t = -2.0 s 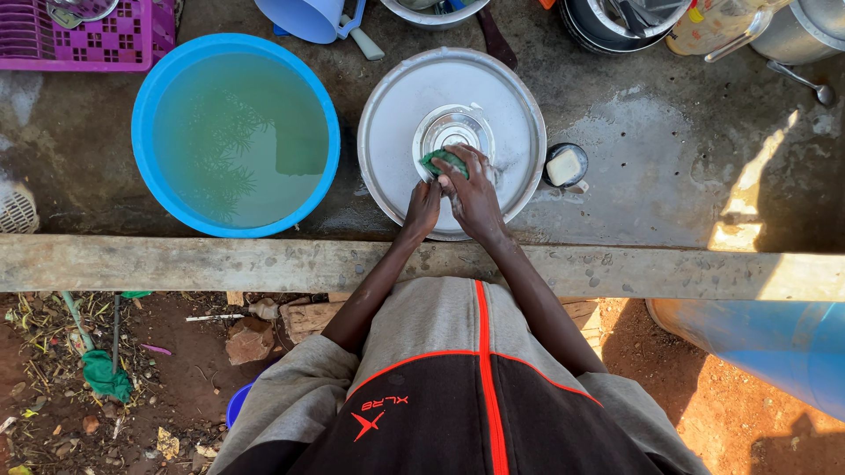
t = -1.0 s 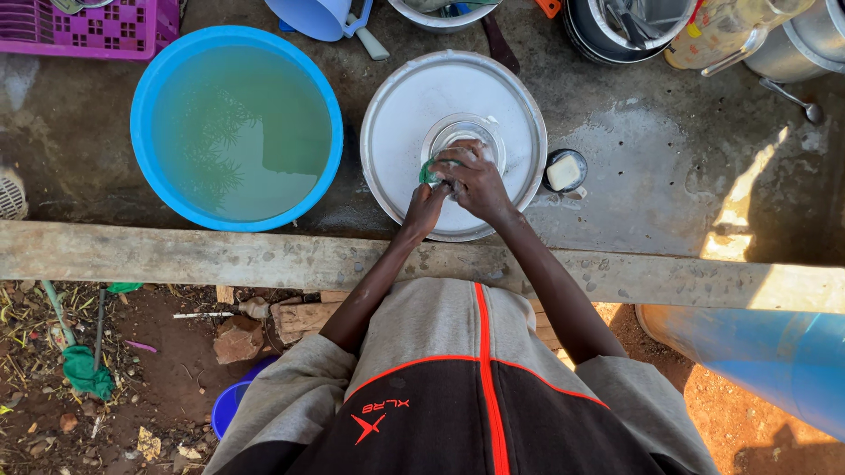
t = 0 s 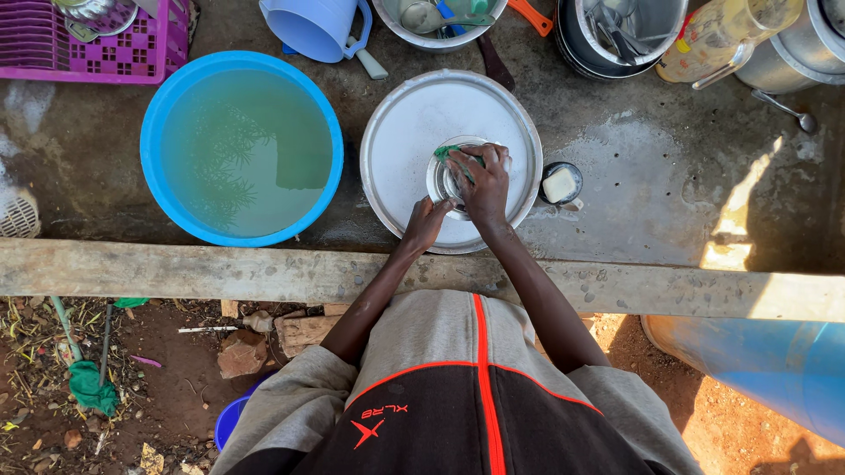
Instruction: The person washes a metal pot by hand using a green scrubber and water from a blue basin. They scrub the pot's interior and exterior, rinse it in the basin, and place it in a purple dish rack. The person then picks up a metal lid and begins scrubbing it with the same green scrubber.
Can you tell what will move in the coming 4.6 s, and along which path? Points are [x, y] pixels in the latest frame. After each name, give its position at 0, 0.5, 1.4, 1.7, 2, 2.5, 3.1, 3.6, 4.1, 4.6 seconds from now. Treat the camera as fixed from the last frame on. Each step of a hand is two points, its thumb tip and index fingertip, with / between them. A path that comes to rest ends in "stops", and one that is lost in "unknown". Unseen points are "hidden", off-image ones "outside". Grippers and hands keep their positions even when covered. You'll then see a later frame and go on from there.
small round steel lid: [466, 177] [466, 179] [460, 168] [455, 160] [449, 152] [444, 156] [450, 161] [447, 161] [455, 164] [462, 169]
green scrubber: [450, 157] [457, 159] [437, 169] [433, 184] [437, 190] [460, 181] [476, 163] [466, 184] [468, 186] [449, 165]
left hand: [454, 198]/[442, 217] [454, 201]/[437, 221] [444, 195]/[445, 205] [434, 195]/[447, 191] [423, 183]/[441, 190] [436, 186]/[441, 190] [444, 192]/[446, 196] [441, 190]/[444, 198] [444, 191]/[444, 205] [445, 195]/[444, 207]
right hand: [446, 168]/[450, 156] [450, 166]/[457, 158] [438, 181]/[439, 169] [436, 194]/[435, 182] [437, 204]/[435, 193] [456, 196]/[455, 183] [478, 189]/[468, 163] [460, 202]/[464, 183] [470, 197]/[474, 185] [450, 188]/[444, 169]

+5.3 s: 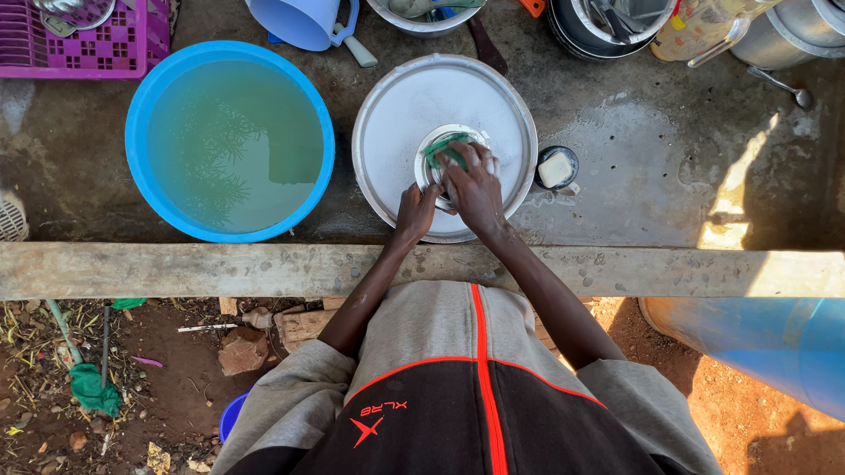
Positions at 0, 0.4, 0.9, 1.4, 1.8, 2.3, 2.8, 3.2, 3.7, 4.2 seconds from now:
small round steel lid: [454, 165] [456, 168] [455, 165] [441, 157] [431, 148] [434, 149] [442, 144] [447, 150] [451, 159] [449, 160]
green scrubber: [448, 149] [455, 146] [461, 145] [462, 179] [442, 176] [446, 170] [427, 158] [457, 136] [466, 143] [455, 160]
left hand: [438, 185]/[446, 199] [442, 189]/[446, 200] [443, 187]/[440, 201] [428, 181]/[434, 185] [423, 172]/[437, 178] [421, 172]/[435, 174] [419, 174]/[434, 171] [429, 177]/[438, 180] [443, 189]/[450, 192] [438, 186]/[438, 200]
right hand: [444, 172]/[441, 154] [449, 163]/[452, 150] [455, 152]/[461, 142] [460, 182]/[465, 173] [442, 190]/[441, 176] [434, 183]/[434, 173] [423, 174]/[421, 157] [448, 141]/[455, 129] [450, 154]/[456, 141] [445, 170]/[446, 157]

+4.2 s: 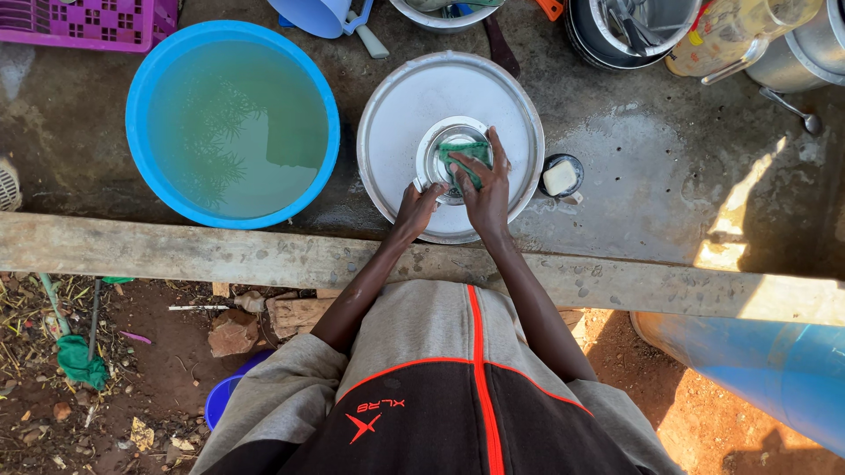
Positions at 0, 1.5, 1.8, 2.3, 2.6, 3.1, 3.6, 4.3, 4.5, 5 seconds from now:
small round steel lid: [456, 158] [464, 170] [471, 170] [470, 176] [470, 178] [461, 173] [441, 154] [467, 159] [478, 164] [483, 175]
green scrubber: [463, 160] [464, 142] [442, 174] [444, 160] [434, 172] [478, 142] [492, 153] [521, 152] [531, 143] [513, 128]
left hand: [443, 185]/[442, 199] [454, 192]/[447, 199] [451, 190]/[446, 197] [453, 192]/[446, 195] [454, 193]/[443, 194] [439, 184]/[442, 187] [419, 172]/[428, 182] [451, 183]/[451, 198] [451, 182]/[454, 189] [458, 188]/[453, 192]
right hand: [453, 169]/[455, 156] [467, 154]/[459, 143] [446, 184]/[435, 178] [442, 176]/[433, 170] [433, 186]/[428, 175] [473, 134]/[482, 135] [483, 141]/[488, 141] [508, 147]/[514, 141] [513, 140]/[519, 135] [497, 142]/[497, 135]

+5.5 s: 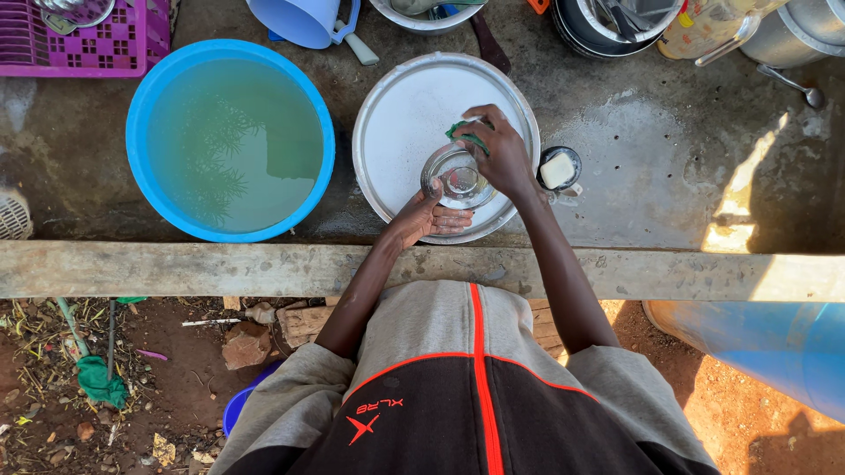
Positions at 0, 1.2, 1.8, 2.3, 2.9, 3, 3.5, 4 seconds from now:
small round steel lid: [461, 175] [442, 161] [437, 151] [436, 155] stops
green scrubber: [466, 135] [476, 170] [468, 194] [474, 176] [482, 168] [486, 169] [486, 166] [479, 168]
left hand: [437, 183]/[448, 183] [421, 174]/[446, 182] [423, 172]/[437, 178] [431, 177]/[442, 184] [419, 175]/[441, 183] [422, 176]/[440, 183] [432, 178]/[436, 171] [434, 183]/[437, 173]
right hand: [462, 148]/[457, 135] [479, 151]/[473, 143] [475, 173]/[471, 162] [466, 173]/[473, 163] [469, 171]/[468, 165] [478, 163]/[484, 149] [492, 168]/[492, 156] [471, 175]/[482, 164]

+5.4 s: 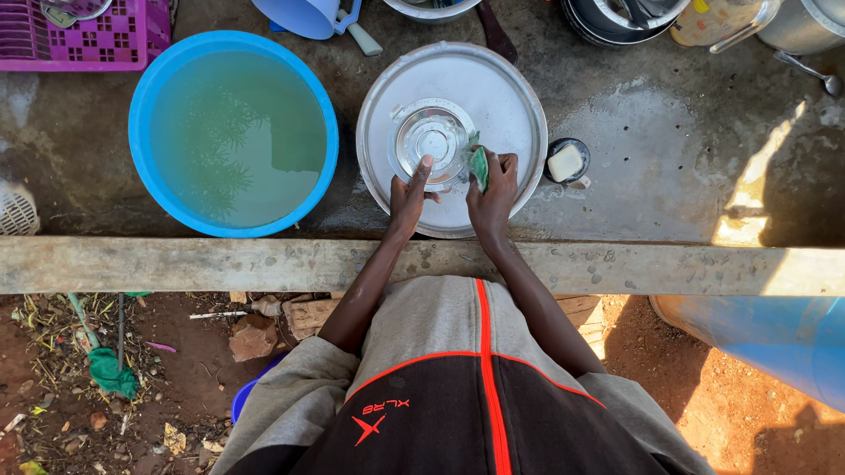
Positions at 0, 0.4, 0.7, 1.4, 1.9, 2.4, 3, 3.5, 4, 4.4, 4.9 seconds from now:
small round steel lid: [434, 142] [461, 163] [455, 158] [458, 168] [455, 168] [453, 160] [457, 158] [461, 156] [450, 148] [449, 141] [450, 150]
green scrubber: [477, 164] [494, 132] [488, 135] [474, 136] [447, 148] [491, 136] [456, 152] [453, 155] [466, 154] [438, 172] [456, 150]
left hand: [430, 163]/[437, 167] [453, 176]/[451, 179] [447, 171]/[447, 173] [457, 180]/[451, 175] [453, 184]/[449, 185] [444, 168]/[440, 167] [448, 178]/[445, 168] [450, 178]/[449, 163] [445, 176]/[442, 156] [413, 158]/[439, 159] [431, 167]/[446, 164]
right hand: [477, 179]/[481, 146] [499, 148]/[484, 122] [475, 154]/[480, 126] [478, 155]/[469, 132] [450, 160]/[444, 146] [490, 150]/[490, 133] [455, 164]/[452, 146] [446, 154]/[455, 140] [457, 154]/[469, 153] [434, 166]/[439, 155] [434, 174]/[453, 130]

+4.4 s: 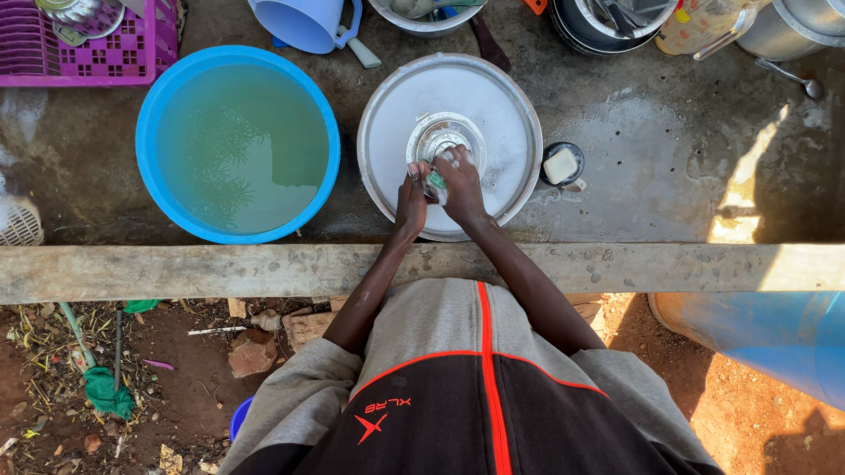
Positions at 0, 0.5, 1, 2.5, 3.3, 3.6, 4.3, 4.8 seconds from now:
small round steel lid: [445, 150] [446, 159] [482, 146] hidden [471, 155] [457, 162] [424, 155] [417, 155]
green scrubber: [436, 181] [452, 159] [528, 157] [509, 154] [521, 138] [511, 138] [479, 163] [450, 170]
left hand: [411, 168]/[436, 169] [429, 175]/[443, 173] [428, 168]/[427, 159] [453, 172]/[415, 173] [458, 170]/[452, 163] [444, 174]/[446, 172] [422, 172]/[436, 173] [422, 172]/[432, 171]
right hand: [431, 175]/[436, 164] [431, 182]/[449, 139] [503, 145]/[511, 135] [502, 151]/[512, 139] [516, 141]/[522, 128] [502, 142]/[514, 127] [490, 180]/[480, 150] [464, 193]/[448, 176]

